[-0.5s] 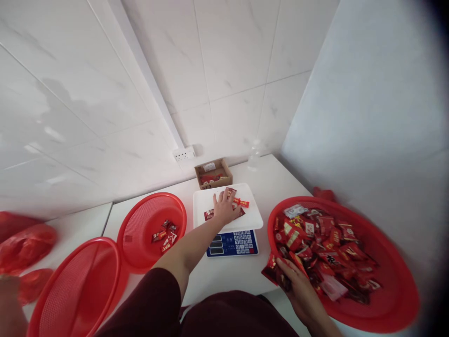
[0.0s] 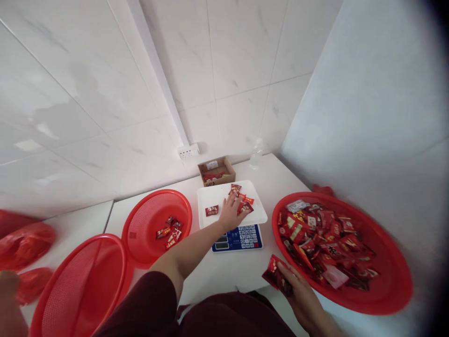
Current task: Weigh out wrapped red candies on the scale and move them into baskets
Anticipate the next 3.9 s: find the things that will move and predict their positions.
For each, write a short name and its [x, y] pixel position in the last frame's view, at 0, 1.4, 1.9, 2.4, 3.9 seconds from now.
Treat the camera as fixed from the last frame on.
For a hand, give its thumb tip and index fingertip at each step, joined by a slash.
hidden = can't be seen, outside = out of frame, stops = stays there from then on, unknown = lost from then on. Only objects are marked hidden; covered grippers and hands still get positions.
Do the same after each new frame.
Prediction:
red plastic basket: [157, 227] [157, 227] [132, 250] [102, 277] [102, 277]
red plastic basket: [81, 288] hidden hidden [133, 213] [166, 215]
bunch of red candy packets: [278, 275] [231, 317] [225, 307] [228, 292] [247, 273]
right hand: [277, 262]/[276, 262] [232, 307]/[235, 304] [225, 295]/[227, 296] [225, 282]/[227, 282] [246, 263]/[245, 263]

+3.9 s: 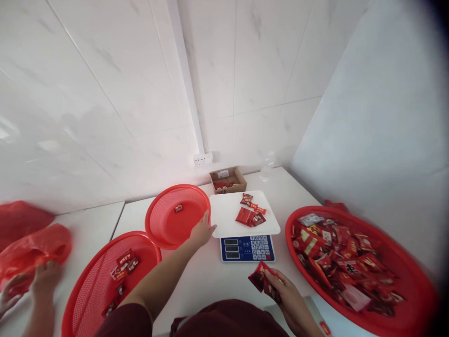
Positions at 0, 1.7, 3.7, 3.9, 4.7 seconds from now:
bunch of red candy packets: [265, 280] hidden hidden [273, 295] [266, 289]
bunch of red and orange candies: [253, 205] [260, 205] [246, 218] [245, 215] [191, 227]
dark red candy packet: [257, 220] hidden [245, 227] [198, 220] [198, 220]
left hand: [213, 224]/[206, 211] [271, 218]/[267, 207] [252, 223]/[249, 215] [245, 219]/[246, 214] [223, 222]/[221, 211]

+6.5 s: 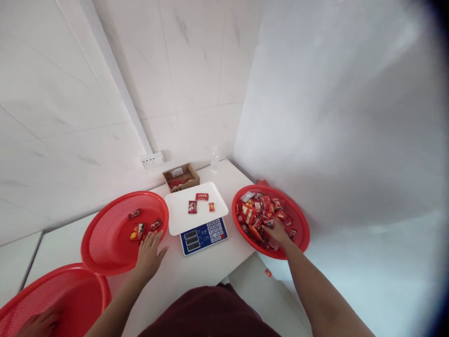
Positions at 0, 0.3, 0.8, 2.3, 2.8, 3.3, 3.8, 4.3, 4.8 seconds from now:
handful of small red candies: hidden hidden [272, 218] [231, 225] [213, 217] stops
left hand: [162, 245]/[161, 233] [181, 248]/[181, 236] [185, 249]/[185, 238] [198, 216]/[193, 217] [190, 236]/[184, 235] [192, 242]/[191, 243] [202, 247]/[200, 248] [207, 253]/[203, 253] [245, 257]/[239, 254]

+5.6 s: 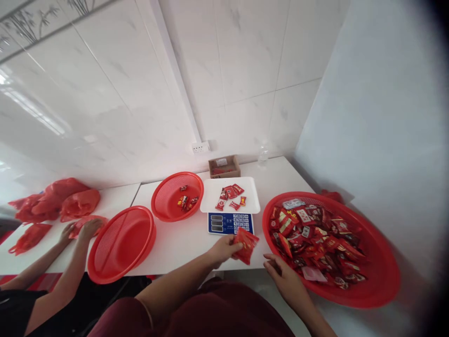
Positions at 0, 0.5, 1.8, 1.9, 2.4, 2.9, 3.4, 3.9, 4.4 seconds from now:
small red and white candy: [220, 204] [220, 204] [220, 204] [220, 204] [223, 202] [220, 213] [215, 234] [281, 243] [281, 246]
large square red packet: [245, 245] [211, 200] [214, 198] [214, 198] [214, 198] [214, 198] [214, 198] [216, 198] hidden
left hand: [245, 244]/[243, 244] [215, 204]/[210, 198] [208, 249]/[214, 244] [208, 247]/[214, 243] [230, 217]/[234, 207] [224, 221]/[230, 215] [226, 244]/[229, 238] [216, 210]/[215, 198] [238, 214]/[236, 196]
right hand: [266, 262]/[263, 258] [257, 261]/[256, 257] unknown

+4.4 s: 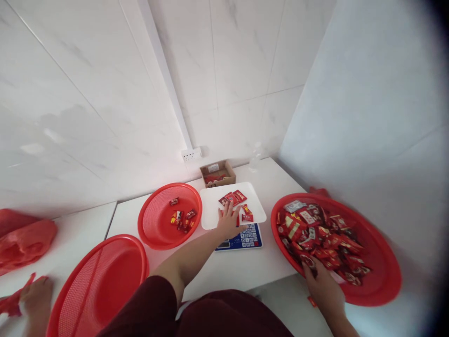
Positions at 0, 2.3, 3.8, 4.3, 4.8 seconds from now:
red plastic basket: [98, 290] [89, 272] [142, 220] [156, 216] [169, 213]
small red and white candy: [309, 262] hidden hidden hidden [299, 259]
left hand: [247, 227]/[240, 206] [143, 248]/[133, 242] [127, 258]/[139, 247] [184, 226]/[182, 222] [240, 219]/[235, 201]

